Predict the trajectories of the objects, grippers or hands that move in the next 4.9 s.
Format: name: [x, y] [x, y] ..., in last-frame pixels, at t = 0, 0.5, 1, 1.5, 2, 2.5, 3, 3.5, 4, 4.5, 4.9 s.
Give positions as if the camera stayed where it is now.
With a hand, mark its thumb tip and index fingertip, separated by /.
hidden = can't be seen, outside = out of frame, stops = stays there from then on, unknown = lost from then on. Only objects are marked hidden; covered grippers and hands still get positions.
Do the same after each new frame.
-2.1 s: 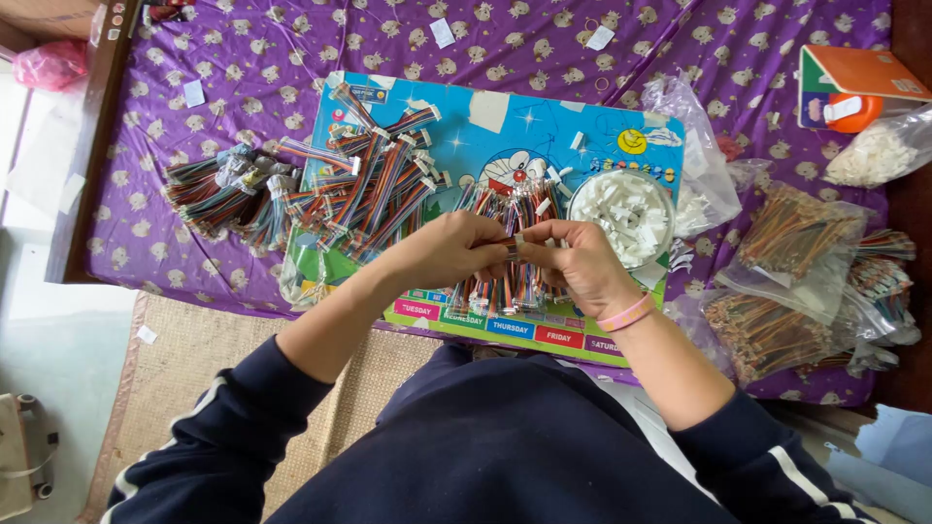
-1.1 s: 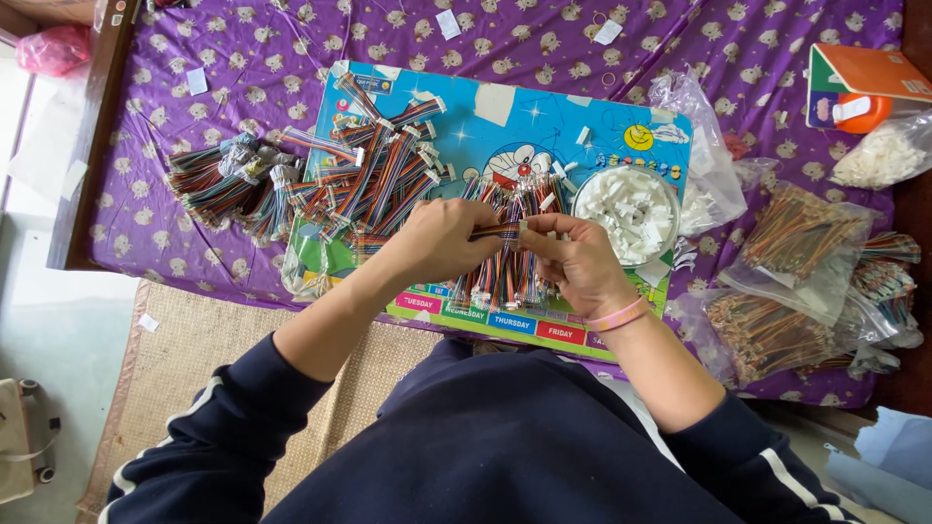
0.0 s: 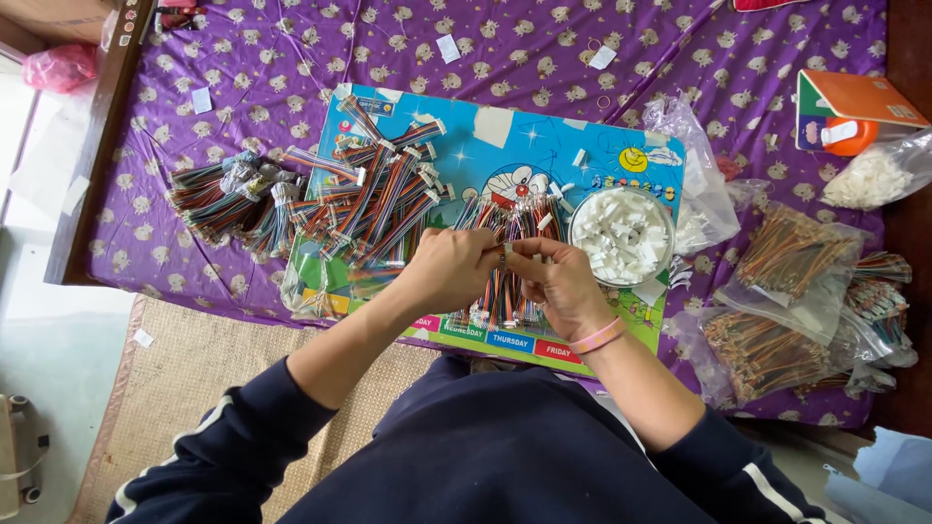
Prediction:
multicolored ribbon cable: [425, 268] [444, 252] [458, 262] [461, 267] [403, 227] hidden hidden hidden hidden hidden hidden
multicolored ribbon cable: hidden hidden hidden hidden hidden [451, 270] [506, 229] [504, 204] [481, 209] [489, 210] [490, 258]
left hand: [498, 259]/[484, 269] [498, 242]/[491, 246] [496, 244]/[487, 255] [495, 247]/[485, 261] [451, 223]/[454, 229] [451, 275]/[436, 284] [487, 255]/[498, 254] [510, 251]/[507, 258] [501, 223]/[515, 221] [493, 206]/[509, 217] [492, 190]/[504, 203]
right hand: [503, 258]/[504, 249] [511, 253]/[508, 244] [516, 261]/[509, 250] [514, 274]/[510, 261] [529, 245]/[522, 250] [521, 256]/[510, 259] [490, 280]/[486, 285] [519, 277]/[509, 287] [517, 280]/[514, 288] [516, 285]/[510, 288] [523, 290]/[514, 304]

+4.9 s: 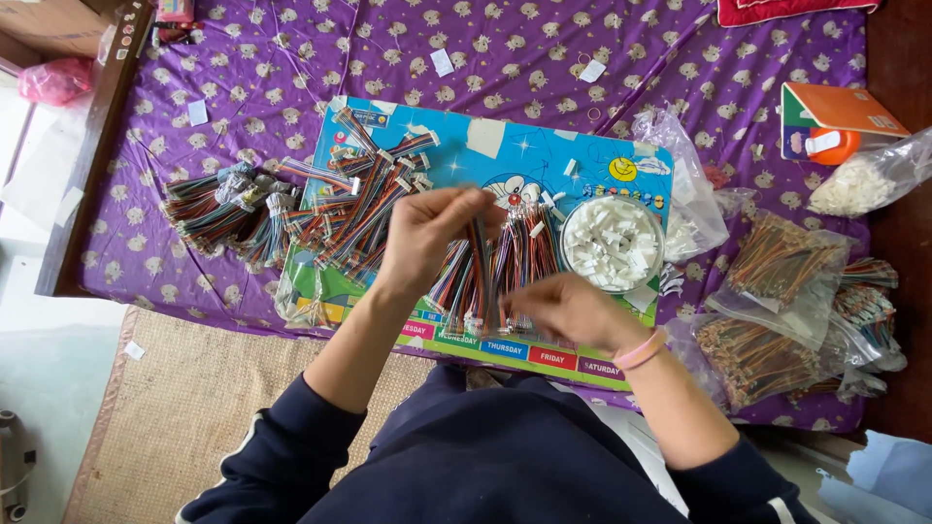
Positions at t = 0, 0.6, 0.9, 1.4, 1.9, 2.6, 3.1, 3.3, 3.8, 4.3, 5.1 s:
multicolored ribbon cable: [484, 262] [481, 307] [471, 288] [456, 307] [453, 315] [443, 308] [433, 301] [430, 301] [430, 301] [437, 300] [440, 294]
small white plastic connector: hidden hidden hidden [525, 246] [517, 267] [512, 270] stops
left hand: [485, 197]/[497, 209] [524, 254]/[520, 265] [515, 241]/[514, 256] [513, 274]/[517, 280] [508, 284]/[512, 289] [511, 310]/[514, 315] [495, 297]/[499, 300] [495, 295]/[495, 300] [494, 297]/[492, 303] [494, 294]/[496, 305] [500, 279]/[505, 297]
right hand: [517, 294]/[507, 308] [521, 223]/[513, 238] [517, 218]/[511, 224] [521, 255]/[503, 240] [516, 278]/[506, 266] [502, 278]/[486, 261] [517, 284]/[506, 265] [514, 287]/[506, 269] [514, 286]/[508, 273] [507, 288]/[506, 278] [506, 284]/[505, 274]

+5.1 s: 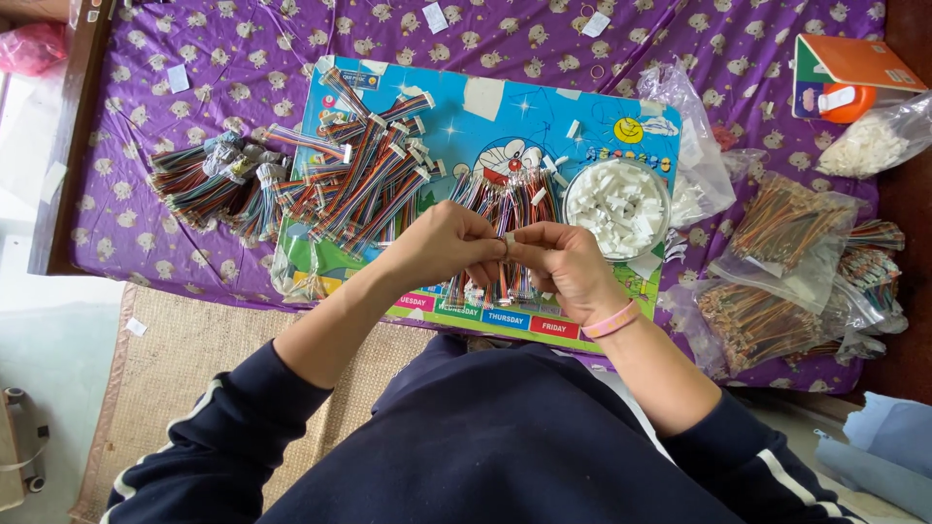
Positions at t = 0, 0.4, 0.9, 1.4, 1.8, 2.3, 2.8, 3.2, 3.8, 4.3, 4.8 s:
multicolored ribbon cable: [440, 265] [444, 260] [458, 245] [462, 252] [468, 251] [452, 250] [448, 246] [444, 234] [416, 244] [380, 207] [382, 208]
small white plastic connector: [510, 240] [506, 244] [514, 232] [513, 237] [513, 238] [513, 237] [507, 233] [510, 223] [502, 224] [422, 172] hidden
left hand: [502, 248]/[507, 266] [491, 249]/[492, 271] [486, 218]/[492, 237] [484, 216]/[488, 235] [493, 229]/[487, 254] [498, 241]/[497, 261] [491, 236]/[490, 257] [491, 230]/[486, 247] [494, 236]/[479, 248] [405, 170]/[403, 167] [520, 259]/[509, 266]
right hand: [508, 253]/[507, 243] [506, 249]/[502, 236] [513, 239]/[508, 230] [514, 246]/[511, 237] [512, 250]/[509, 239] [510, 249]/[509, 238] [506, 246]/[503, 236] [511, 235]/[507, 221] [497, 232]/[496, 222] [545, 180]/[529, 192] [504, 205]/[488, 209]

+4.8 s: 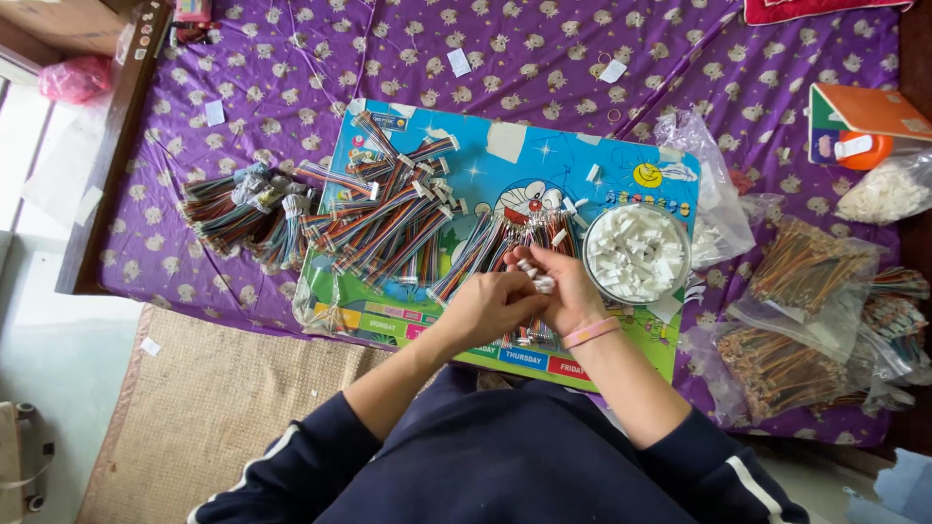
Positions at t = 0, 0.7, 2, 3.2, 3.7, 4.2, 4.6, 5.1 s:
multicolored ribbon cable: hidden [485, 248] [518, 225] [527, 337] [522, 341] [496, 321] [490, 311] [480, 314]
left hand: [546, 303]/[534, 309] [483, 259]/[484, 259] [555, 275]/[561, 276] [573, 286]/[575, 290] [563, 287]/[560, 296] [554, 267]/[558, 277] [542, 261]/[543, 269] [536, 280]/[542, 284]
right hand: [529, 246]/[513, 250] [495, 294]/[490, 306] [545, 306]/[548, 310] [571, 256]/[562, 253] [562, 246]/[556, 276] [548, 240]/[542, 255] [543, 231]/[540, 244] [553, 262]/[543, 251]

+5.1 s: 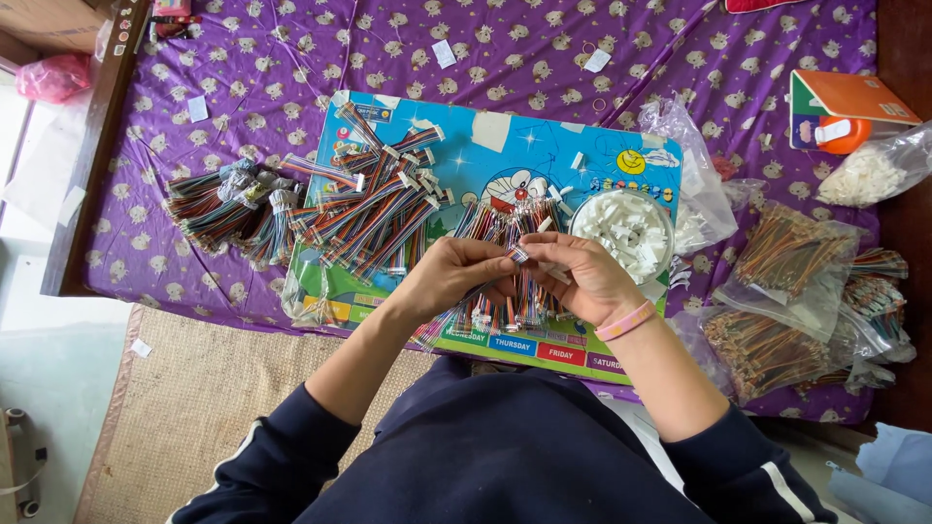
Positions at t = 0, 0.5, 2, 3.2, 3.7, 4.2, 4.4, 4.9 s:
small white plastic connector: hidden [515, 268] [529, 270] [529, 276] [530, 270] [534, 279] [529, 271] [521, 281]
left hand: [516, 265]/[522, 269] [520, 296]/[526, 297] [514, 287]/[517, 292] [514, 290]/[514, 297] [516, 286]/[516, 297] [519, 295]/[519, 301] [518, 286]/[520, 298] [510, 291]/[512, 303]
right hand: [534, 248]/[524, 238] [520, 275]/[508, 259] [541, 276]/[528, 264] [541, 285]/[529, 273] [535, 278]/[529, 269] [537, 286]/[533, 281] [531, 280]/[529, 273] [521, 290]/[517, 281]

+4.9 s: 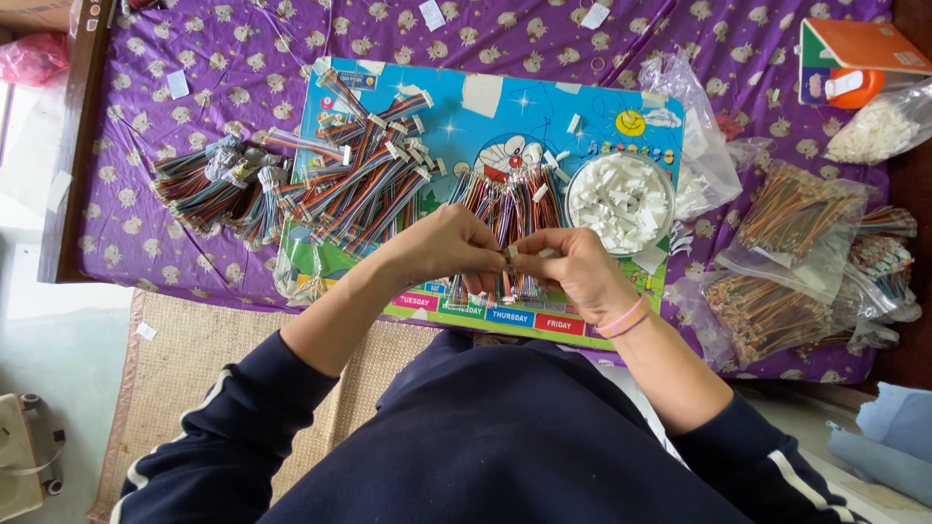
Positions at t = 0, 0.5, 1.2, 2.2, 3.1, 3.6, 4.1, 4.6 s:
multicolored ribbon cable: [444, 271] [447, 270] [454, 262] [464, 262] [436, 262] [446, 251] [438, 247] [438, 243]
small white plastic connector: [513, 253] [511, 252] [515, 243] [516, 248] [520, 240] [519, 236] [518, 229] [518, 226]
left hand: [501, 263]/[503, 275] [503, 261]/[501, 279] [495, 242]/[495, 254] [496, 234]/[492, 254] [507, 235]/[497, 250] [502, 245]/[495, 264] [505, 235]/[493, 250] [505, 236]/[492, 249]
right hand: [513, 262]/[508, 253] [511, 263]/[508, 253] [518, 251]/[515, 244] [518, 256]/[512, 249] [520, 248]/[516, 241] [521, 248]/[517, 235] [518, 239]/[514, 230] [522, 233]/[515, 224]

